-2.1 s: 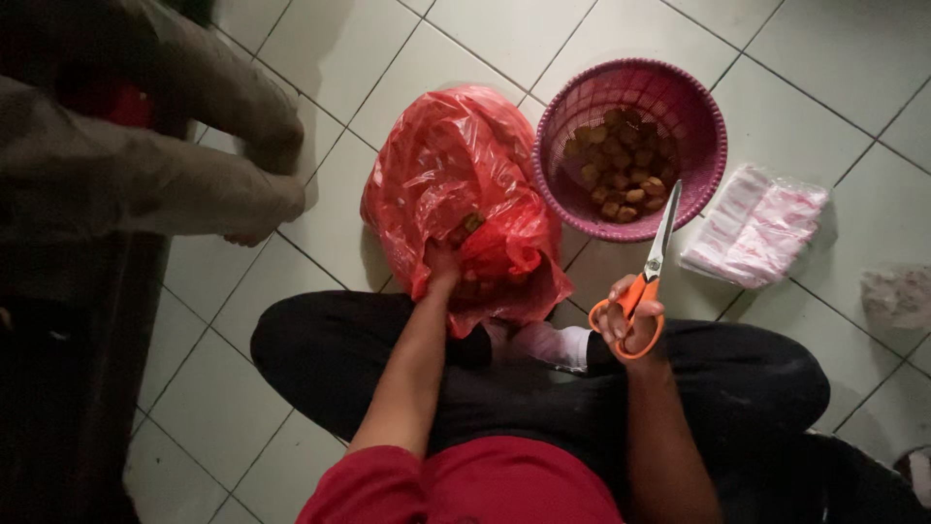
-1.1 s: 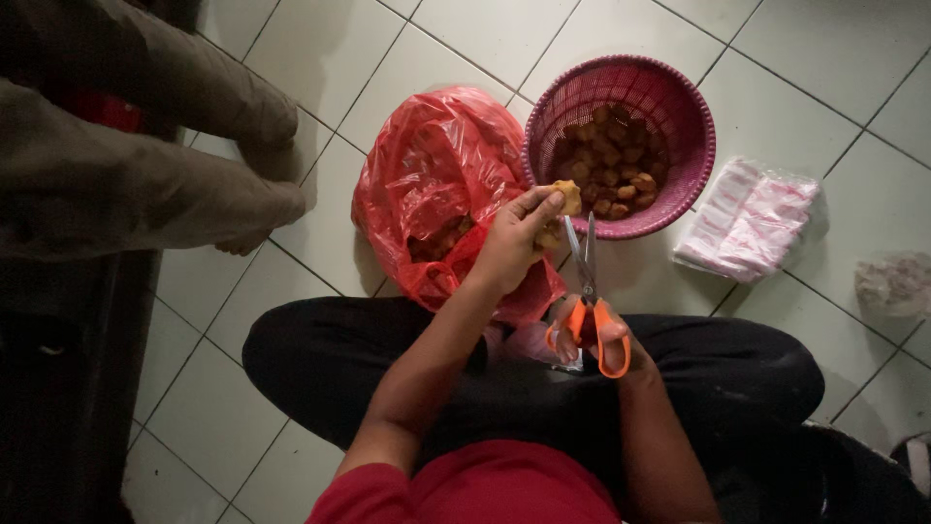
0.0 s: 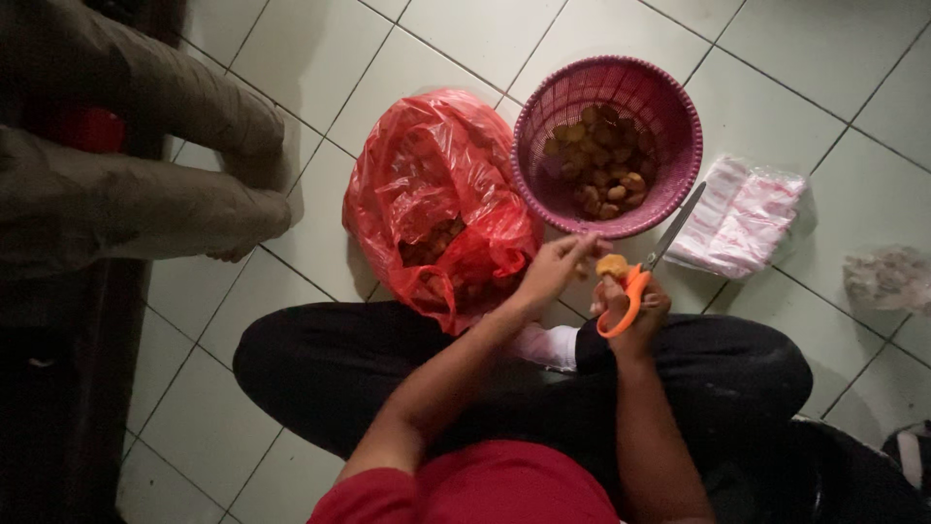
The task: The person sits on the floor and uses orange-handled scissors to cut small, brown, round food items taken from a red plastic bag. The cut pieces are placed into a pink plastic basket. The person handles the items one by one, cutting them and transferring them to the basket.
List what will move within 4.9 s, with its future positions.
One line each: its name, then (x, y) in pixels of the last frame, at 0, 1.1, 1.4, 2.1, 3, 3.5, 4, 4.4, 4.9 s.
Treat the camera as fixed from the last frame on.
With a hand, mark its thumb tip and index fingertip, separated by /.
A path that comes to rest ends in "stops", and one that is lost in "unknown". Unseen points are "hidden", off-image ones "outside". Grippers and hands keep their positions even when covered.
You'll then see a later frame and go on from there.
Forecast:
orange-handled scissors: (647, 266) (617, 264) (695, 251) (630, 264) (677, 265) (634, 256) (595, 281) (656, 268) (684, 267)
small brown food piece: (612, 266) (602, 238) (661, 142) hidden hidden hidden hidden hidden hidden
small brown food piece: hidden hidden hidden (578, 196) (605, 136) hidden hidden hidden hidden
small brown food piece: hidden hidden hidden hidden hidden (578, 237) (569, 186) (575, 198) hidden
left hand: (590, 239)/(607, 251) (590, 243)/(590, 242) (661, 169)/(662, 168) (572, 197)/(591, 192) (639, 174)/(653, 170) (575, 238)/(580, 230) (567, 189)/(575, 192) (578, 193)/(577, 188) (453, 205)/(450, 198)
right hand: (606, 278)/(606, 278) (629, 299)/(590, 286) (688, 279)/(659, 264) (636, 295)/(591, 277) (689, 312)/(641, 283) (636, 290)/(598, 274) (635, 321)/(564, 312) (654, 307)/(628, 291) (703, 313)/(648, 297)

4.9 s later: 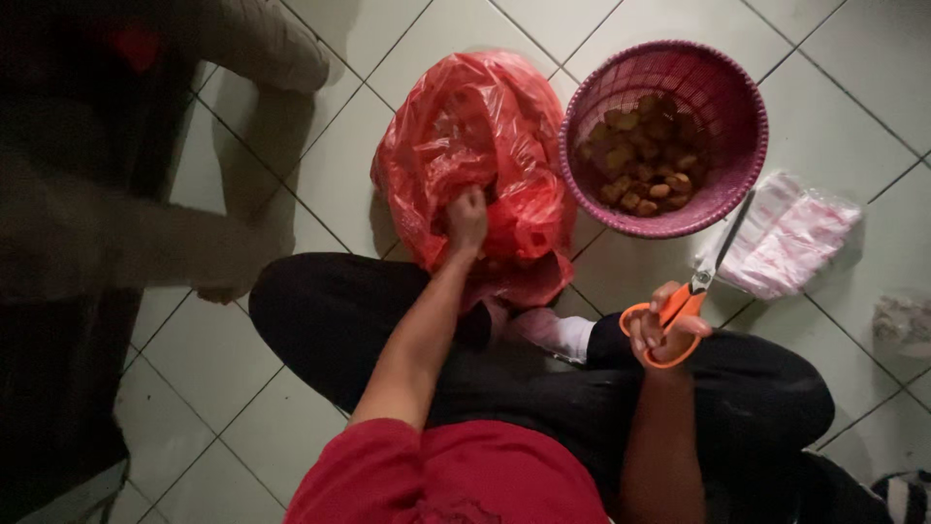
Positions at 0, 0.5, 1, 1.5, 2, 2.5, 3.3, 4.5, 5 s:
orange-handled scissors: (700, 281) (680, 283) (669, 269) (659, 259) (652, 246) (633, 262) (684, 277) (617, 289) (617, 295)
small brown food piece: hidden hidden hidden hidden (605, 258) (618, 169) hidden hidden hidden
small brown food piece: hidden hidden hidden hidden hidden hidden hidden (618, 201) (624, 232)
left hand: (480, 181)/(478, 173) (476, 216)/(475, 191) (484, 212)/(461, 200) (505, 206)/(498, 208) (595, 223)/(601, 219) (612, 180)/(621, 169) (657, 245)/(660, 220) (607, 199)/(617, 193) (616, 235)/(623, 230)
right hand: (708, 329)/(657, 304) (684, 322)/(644, 307) (671, 307)/(635, 293) (657, 296)/(626, 287) (620, 262)/(617, 260) (640, 302)/(601, 273) (679, 312)/(642, 291) (647, 334)/(571, 309) (641, 339)/(577, 306)

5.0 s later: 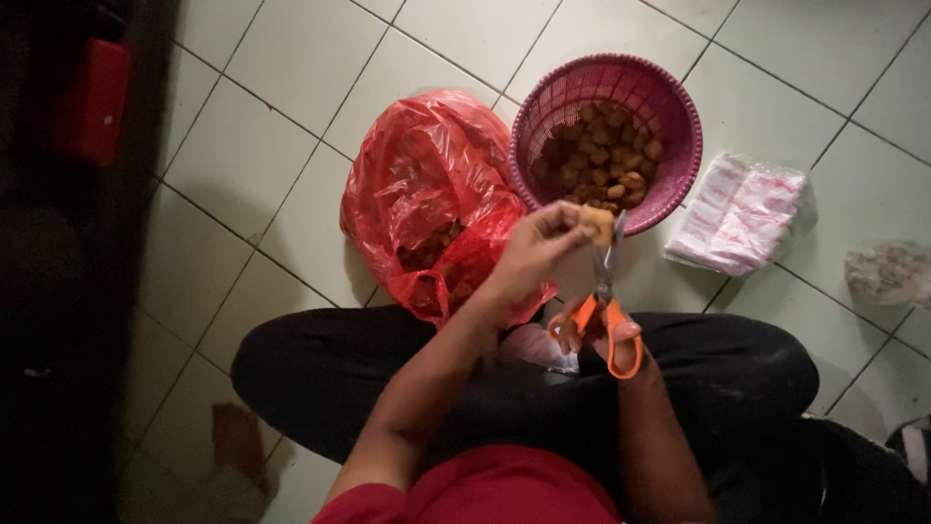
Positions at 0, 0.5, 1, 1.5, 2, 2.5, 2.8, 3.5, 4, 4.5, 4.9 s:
orange-handled scissors: (604, 291) (660, 269) (659, 274) (651, 281) (646, 285) (628, 278) (560, 297) (557, 313) (645, 284) (574, 301) (578, 313)
small brown food piece: (596, 226) (601, 169) hidden hidden hidden hidden hidden hidden hidden hidden hidden
small brown food piece: hidden hidden hidden hidden hidden hidden (493, 220) (533, 253) (569, 178) hidden hidden
small brown food piece: hidden hidden hidden hidden hidden hidden hidden hidden hidden (547, 202) (558, 239)
left hand: (589, 229)/(595, 224) (609, 196)/(591, 175) (428, 231)/(426, 243) (456, 240)/(448, 250) (481, 243)/(469, 248) (479, 246)/(467, 248) (492, 230)/(503, 224) (529, 263)/(536, 263) (569, 204)/(559, 175) (534, 191)/(544, 153) (566, 245)/(570, 175)
right hand: (637, 330)/(567, 310) (669, 312)/(627, 286) (676, 318)/(631, 297) (664, 324)/(624, 305) (659, 326)/(619, 308) (638, 312)/(604, 302) (594, 333)/(545, 329) (582, 346)/(539, 340) (659, 326)/(611, 306) (614, 336)/(550, 329) (622, 344)/(550, 343)

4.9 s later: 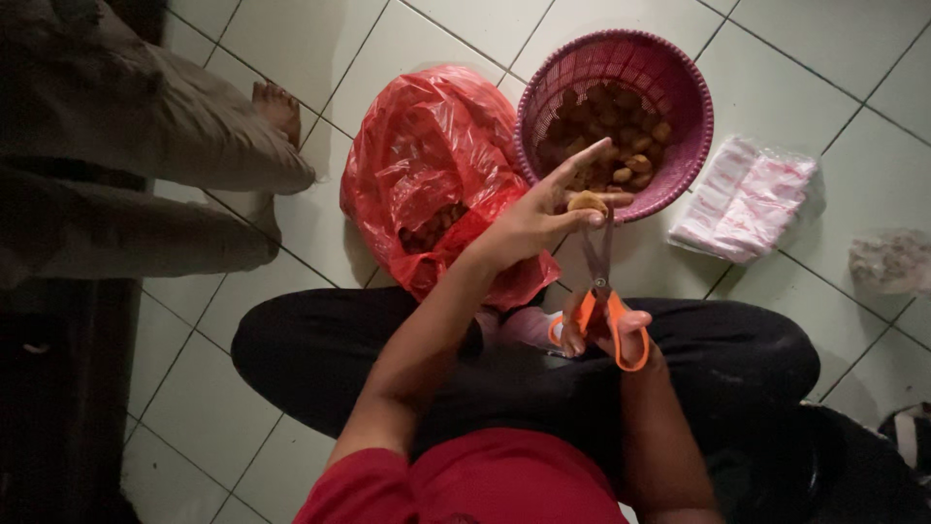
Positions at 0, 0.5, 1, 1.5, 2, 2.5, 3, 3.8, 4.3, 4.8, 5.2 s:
orange-handled scissors: (601, 288) (593, 277) (659, 260) (647, 256) (644, 257) (640, 263) (635, 256) (584, 270) (591, 275) (671, 240) (628, 245)
small brown food piece: (586, 207) (568, 199) (621, 106) hidden hidden hidden hidden hidden hidden hidden hidden
small brown food piece: hidden hidden hidden hidden hidden hidden hidden (555, 166) (581, 221) (670, 153) hidden
left hand: (597, 212)/(601, 137) (576, 206)/(584, 143) (631, 134)/(615, 96) (476, 239)/(462, 229) (451, 238)/(434, 228) (469, 205)/(448, 197) (476, 214)/(460, 205) (540, 163)/(552, 157) (578, 227)/(582, 219) (660, 219)/(666, 184) (580, 192)/(591, 193)
right hand: (649, 321)/(568, 320) (600, 315)/(577, 310) (687, 297)/(624, 278) (675, 289)/(615, 281) (671, 286)/(612, 282) (663, 289)/(609, 288) (654, 278)/(605, 280) (620, 305)/(559, 298) (619, 314)/(575, 296) (638, 256)/(635, 255) (630, 274)/(592, 260)

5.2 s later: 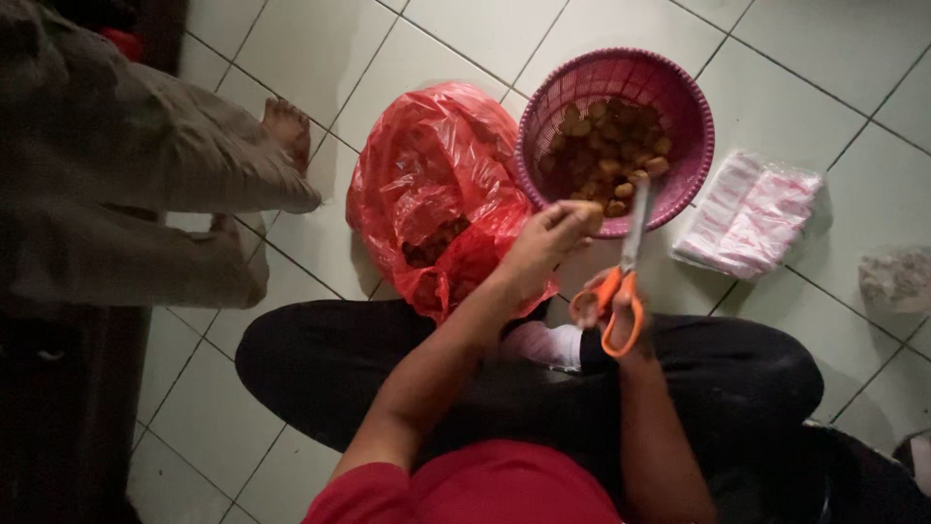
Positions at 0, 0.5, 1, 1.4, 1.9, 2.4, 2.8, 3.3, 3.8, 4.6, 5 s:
orange-handled scissors: (627, 268) (605, 294) (680, 271) (688, 269) (665, 269) (611, 268) (597, 288) (643, 270) (658, 272) (635, 266) (628, 264)
small brown food piece: (586, 214) (593, 209) (647, 151) hidden hidden hidden hidden hidden hidden hidden hidden
small brown food piece: hidden hidden hidden hidden hidden hidden (579, 183) (578, 219) hidden hidden hidden
left hand: (579, 215)/(592, 216) (591, 224)/(601, 219) (646, 184)/(628, 155) (441, 219)/(439, 222) (444, 235)/(435, 237) (511, 257)/(513, 249) (569, 177)/(573, 138) (585, 211)/(573, 179) (509, 217)/(506, 243) (465, 255)/(453, 269) (486, 241)/(475, 244)
right hand: (628, 296)/(593, 281) (648, 333)/(572, 316) (694, 314)/(649, 289) (713, 311)/(655, 293) (678, 308)/(630, 294) (618, 298)/(584, 294) (631, 320)/(567, 315) (642, 310)/(608, 293) (670, 309)/(622, 294) (642, 300)/(603, 290) (627, 297)/(597, 292)

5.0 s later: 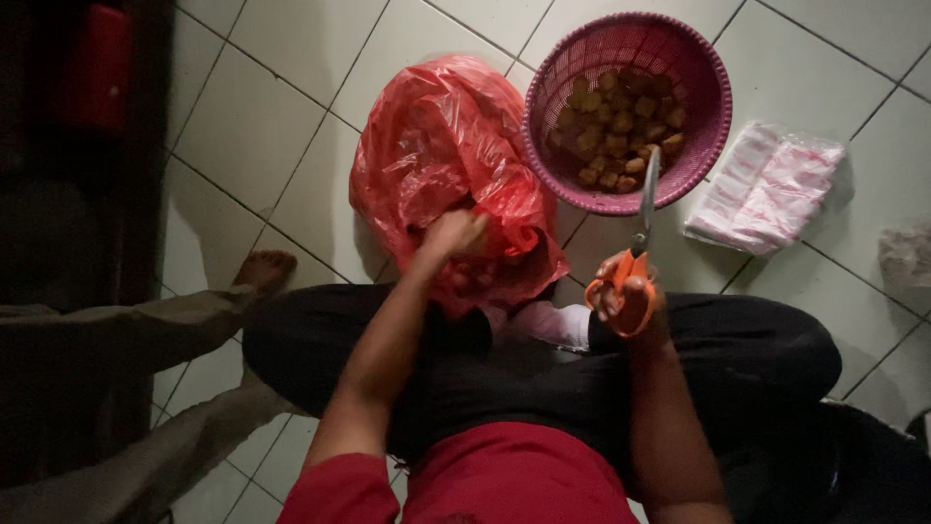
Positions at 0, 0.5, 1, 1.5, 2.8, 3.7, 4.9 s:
orange-handled scissors: (639, 245) (594, 281) (630, 259) (629, 260) (690, 261) (656, 258) (605, 260)
small brown food piece: hidden (553, 173) (596, 188) hidden hidden hidden hidden
small brown food piece: hidden hidden hidden (610, 138) (643, 182) stops
left hand: (492, 222)/(481, 225) (543, 124)/(561, 153) (576, 148)/(599, 175) (601, 149)/(616, 132) (528, 221)/(524, 222) (453, 243)/(440, 244) (535, 178)/(545, 173)
right hand: (638, 278)/(606, 273) (613, 316)/(568, 309) (629, 298)/(601, 284) (662, 301)/(592, 284) (707, 310)/(648, 289) (667, 297)/(622, 283) (639, 298)/(576, 289)

